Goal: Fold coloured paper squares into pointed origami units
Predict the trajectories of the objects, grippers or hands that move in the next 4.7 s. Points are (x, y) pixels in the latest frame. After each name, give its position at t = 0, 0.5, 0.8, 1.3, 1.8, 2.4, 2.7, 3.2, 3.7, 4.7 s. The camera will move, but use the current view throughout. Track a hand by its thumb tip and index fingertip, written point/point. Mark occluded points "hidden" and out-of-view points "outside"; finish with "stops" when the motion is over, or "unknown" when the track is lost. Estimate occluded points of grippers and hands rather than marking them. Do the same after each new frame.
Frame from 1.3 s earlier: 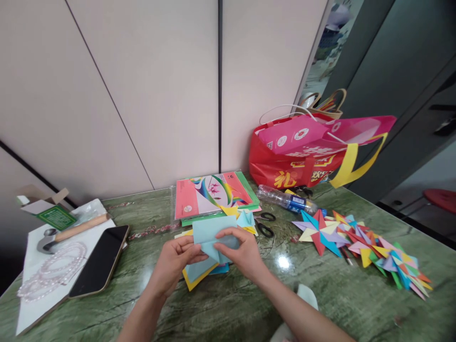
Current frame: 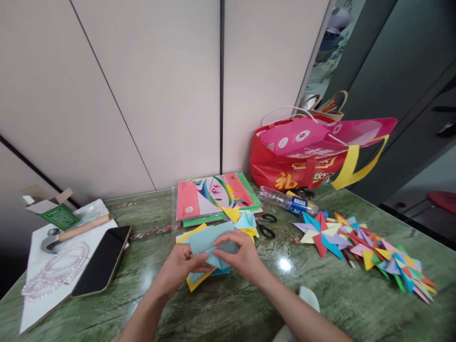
light blue paper square: (210, 241) (216, 235) (222, 238) (213, 230) (206, 255) (209, 266) (207, 266) (207, 267) (208, 269) (211, 270)
left hand: (215, 257)/(216, 261) (211, 243)/(212, 244) (214, 244)/(217, 237) (211, 243)/(212, 244) (201, 260)/(198, 266) (208, 247)/(198, 262) (207, 246)/(199, 260) (212, 250)/(204, 262) (214, 254)/(206, 264) (218, 257)/(209, 260)
right hand: (214, 252)/(215, 248) (212, 250)/(230, 216) (215, 248)/(231, 216) (220, 245)/(229, 216) (230, 231)/(233, 215) (220, 244)/(211, 236) (212, 252)/(206, 244) (211, 254)/(213, 248) (211, 260)/(217, 247) (210, 258)/(218, 248)

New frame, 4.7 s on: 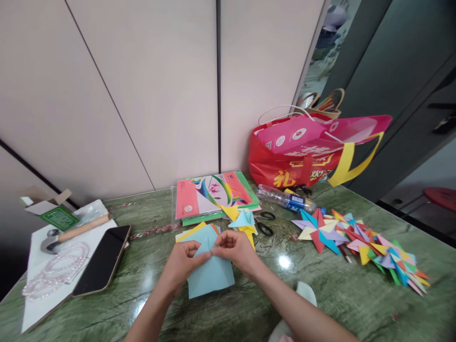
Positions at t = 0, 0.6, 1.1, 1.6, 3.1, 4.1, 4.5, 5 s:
light blue paper square: (210, 267) (212, 269) (213, 271) (212, 271) (207, 261) (207, 248) (209, 244) (209, 241)
left hand: (216, 254)/(208, 258) (217, 259)/(209, 261) (217, 260)/(209, 263) (218, 254)/(213, 258) (208, 248)/(205, 251) (202, 246)/(207, 240) (200, 246)/(207, 241) (196, 242)/(201, 237)
right hand: (209, 255)/(217, 246) (211, 247)/(212, 243) (212, 242)/(213, 246) (213, 247)/(215, 251) (214, 249)/(212, 242) (225, 241)/(214, 241) (224, 240)/(216, 241) (224, 236)/(224, 234)

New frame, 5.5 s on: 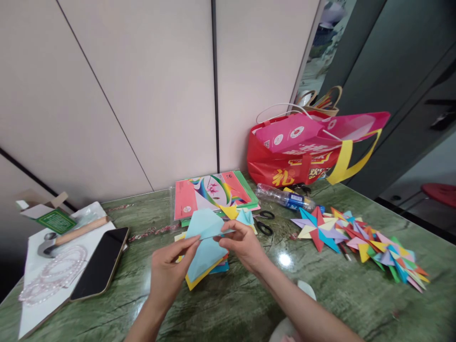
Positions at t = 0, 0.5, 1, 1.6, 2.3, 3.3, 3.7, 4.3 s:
light blue paper square: (207, 234) (214, 226) stops
left hand: (198, 247)/(201, 240) (208, 248)/(209, 239) (205, 246)/(205, 240) (206, 246)/(206, 240) (208, 246)/(207, 237) (207, 244)/(199, 224) (210, 247)/(212, 241) (210, 245)/(211, 243)
right hand: (219, 245)/(223, 233) (219, 237)/(224, 239) (220, 238)/(223, 227) (218, 240)/(221, 242) (218, 236)/(222, 242) (217, 239)/(229, 236) (215, 241)/(227, 238) (216, 240)/(226, 222)

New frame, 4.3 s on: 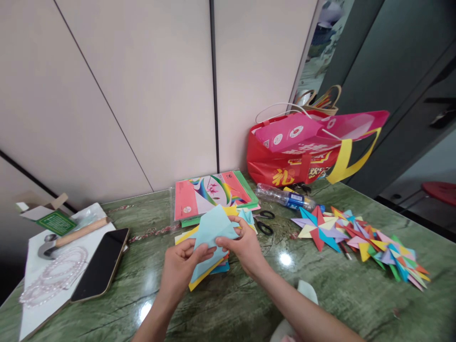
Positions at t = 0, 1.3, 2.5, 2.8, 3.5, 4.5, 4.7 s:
light blue paper square: (214, 228) (215, 228) (211, 233) (216, 232) (214, 234) (213, 267) (214, 269)
left hand: (211, 246)/(212, 243) (210, 245)/(210, 242) (207, 246)/(205, 244) (205, 248)/(202, 238) (210, 244)/(213, 242) (216, 257)/(204, 266) (218, 260)/(206, 269)
right hand: (216, 240)/(226, 222) (215, 242)/(225, 221) (216, 244)/(224, 217) (217, 242)/(223, 220) (213, 245)/(215, 230) (213, 249)/(212, 248) (212, 249)/(212, 252)

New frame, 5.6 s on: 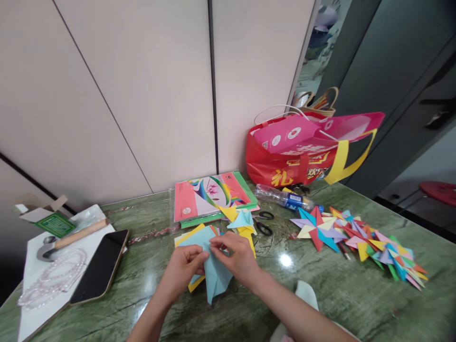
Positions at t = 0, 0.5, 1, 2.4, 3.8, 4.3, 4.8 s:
left hand: (215, 253)/(209, 265) (210, 250)/(206, 260) (210, 250)/(206, 256) (214, 255)/(208, 262) (219, 257)/(208, 269) (219, 259)/(208, 271) (220, 262)/(204, 273)
right hand: (214, 248)/(208, 243) (208, 253)/(204, 249) (207, 257)/(212, 252) (212, 260)/(207, 249) (211, 250)/(214, 242) (213, 256)/(213, 245) (213, 260)/(215, 252)

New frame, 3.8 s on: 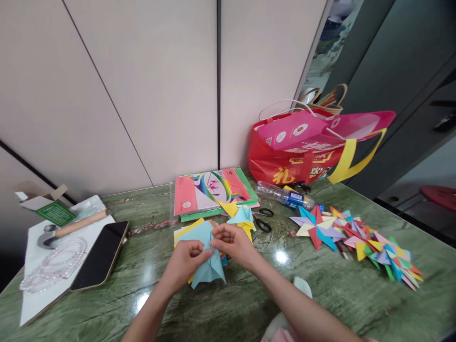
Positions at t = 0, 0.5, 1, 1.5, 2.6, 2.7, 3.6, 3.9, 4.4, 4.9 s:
left hand: (217, 251)/(207, 262) (218, 253)/(207, 264) (218, 256)/(203, 266) (220, 257)/(206, 266) (218, 258)/(207, 266) (218, 258)/(207, 266) (219, 253)/(205, 261) (217, 250)/(204, 258) (218, 251)/(210, 249) (202, 235)/(200, 244)
right hand: (210, 244)/(213, 236) (212, 250)/(212, 240) (212, 254)/(214, 246) (211, 250)/(216, 244) (212, 241)/(216, 245) (212, 240)/(215, 244) (210, 245)/(217, 245) (209, 242)/(214, 243) (209, 243)/(214, 247) (208, 253)/(212, 257)

